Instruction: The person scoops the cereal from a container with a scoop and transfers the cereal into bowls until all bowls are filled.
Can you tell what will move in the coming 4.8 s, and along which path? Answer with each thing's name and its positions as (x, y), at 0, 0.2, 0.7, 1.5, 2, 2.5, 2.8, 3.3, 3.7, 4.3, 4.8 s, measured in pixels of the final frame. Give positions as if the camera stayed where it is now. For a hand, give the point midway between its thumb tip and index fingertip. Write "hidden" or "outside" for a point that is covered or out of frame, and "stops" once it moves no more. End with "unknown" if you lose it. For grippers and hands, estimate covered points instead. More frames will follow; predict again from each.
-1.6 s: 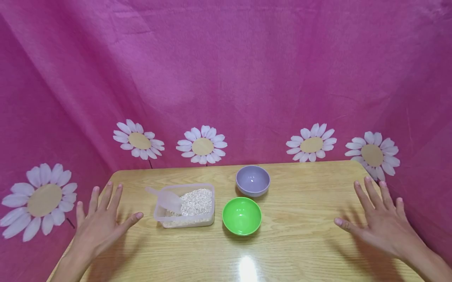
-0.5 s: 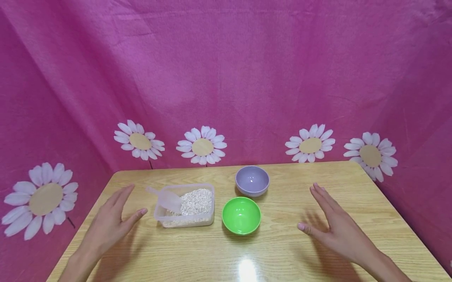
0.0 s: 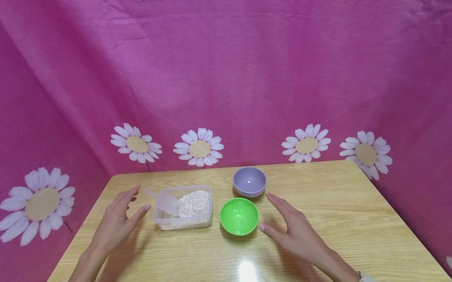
left hand: (151, 193) (153, 192) (153, 190) (163, 191) (166, 195) (165, 199) (164, 200) (165, 201) (166, 202) (165, 200) (158, 196)
right hand: (264, 206) (250, 209) (222, 214) (204, 215) (205, 211) (207, 207) (209, 206) (210, 205) (210, 205) (210, 205) (208, 202)

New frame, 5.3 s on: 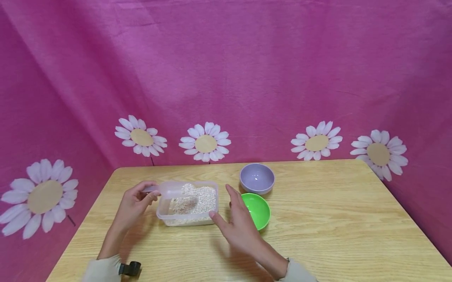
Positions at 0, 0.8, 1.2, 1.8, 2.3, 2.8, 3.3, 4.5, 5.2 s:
translucent plastic scoop: (171, 189) (207, 186) (219, 190) (232, 198) (236, 200) (243, 200) (239, 198) (170, 188) (167, 197)
green plastic bowl: (251, 212) (251, 212) (251, 212) (251, 213) (252, 213) (262, 215) stops
left hand: (165, 188) (200, 184) (214, 187) (226, 192) (232, 194) (238, 194) (233, 192) (165, 186) (162, 193)
right hand: (222, 194) (258, 197) (260, 206) (257, 210) (257, 211) (268, 213) (267, 206) (215, 208) (214, 200)

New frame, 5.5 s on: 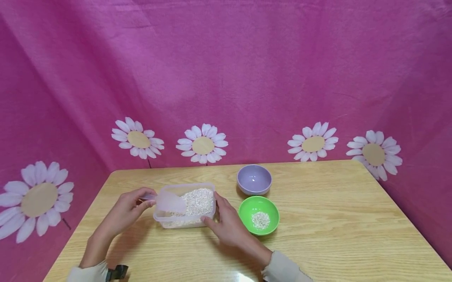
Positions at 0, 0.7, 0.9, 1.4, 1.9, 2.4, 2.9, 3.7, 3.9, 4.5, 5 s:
translucent plastic scoop: (167, 201) (177, 205) (179, 206) (182, 205) (182, 205) (174, 199) (168, 193) (191, 182) (201, 183) (222, 193) (234, 199)
left hand: (163, 197) (175, 201) (177, 200) (180, 201) (181, 201) (171, 196) (162, 190) (183, 181) (192, 180) (214, 189) (229, 194)
right hand: (213, 200) (213, 200) (213, 199) (213, 199) (213, 199) (213, 199) (213, 200) (233, 193) (244, 193) (266, 200) (267, 211)

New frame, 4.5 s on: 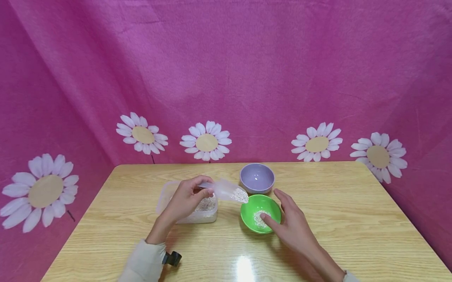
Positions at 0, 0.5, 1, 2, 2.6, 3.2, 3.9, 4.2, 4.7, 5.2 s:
translucent plastic scoop: (225, 190) (237, 197) (241, 199) (226, 192) (188, 185) (170, 190) (170, 198) (176, 201) (185, 201) (188, 202)
left hand: (217, 186) (231, 192) (237, 193) (221, 188) (183, 183) (166, 187) (169, 194) (174, 196) (185, 198) (189, 200)
right hand: (268, 199) (269, 210) (269, 211) (269, 204) (244, 197) (218, 200) (214, 198) stops

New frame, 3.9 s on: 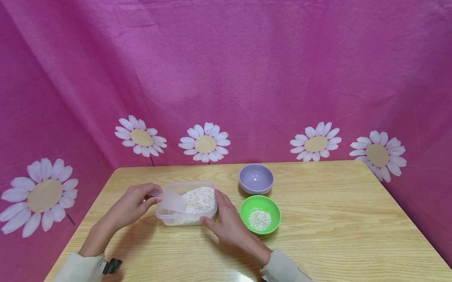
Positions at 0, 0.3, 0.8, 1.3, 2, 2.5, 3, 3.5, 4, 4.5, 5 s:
translucent plastic scoop: (169, 200) (175, 202) (184, 203) (187, 204) (172, 194) (167, 189) (182, 186) (208, 190) (226, 194) (238, 197) (243, 195)
left hand: (168, 196) (173, 198) (184, 200) (188, 202) (168, 191) (164, 187) (178, 184) (204, 187) (221, 190) (234, 192) (240, 189)
right hand: (213, 200) (214, 198) (213, 198) (213, 198) (215, 195) (215, 194) (229, 193) (258, 194) (271, 202) (268, 212) (268, 211)

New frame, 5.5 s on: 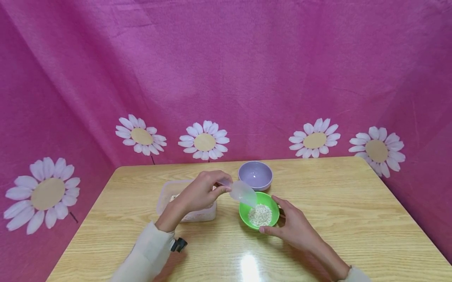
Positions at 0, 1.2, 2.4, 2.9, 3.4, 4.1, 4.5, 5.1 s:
translucent plastic scoop: (240, 192) (202, 187) (166, 194) (169, 200) (179, 201) (186, 201) (185, 200) (177, 191)
left hand: (235, 186) (196, 184) (163, 191) (168, 196) (177, 198) (186, 198) (185, 197) (173, 190)
right hand: (267, 208) (250, 196) (213, 198) (213, 196) (213, 195) (214, 195) (214, 196) (217, 189)

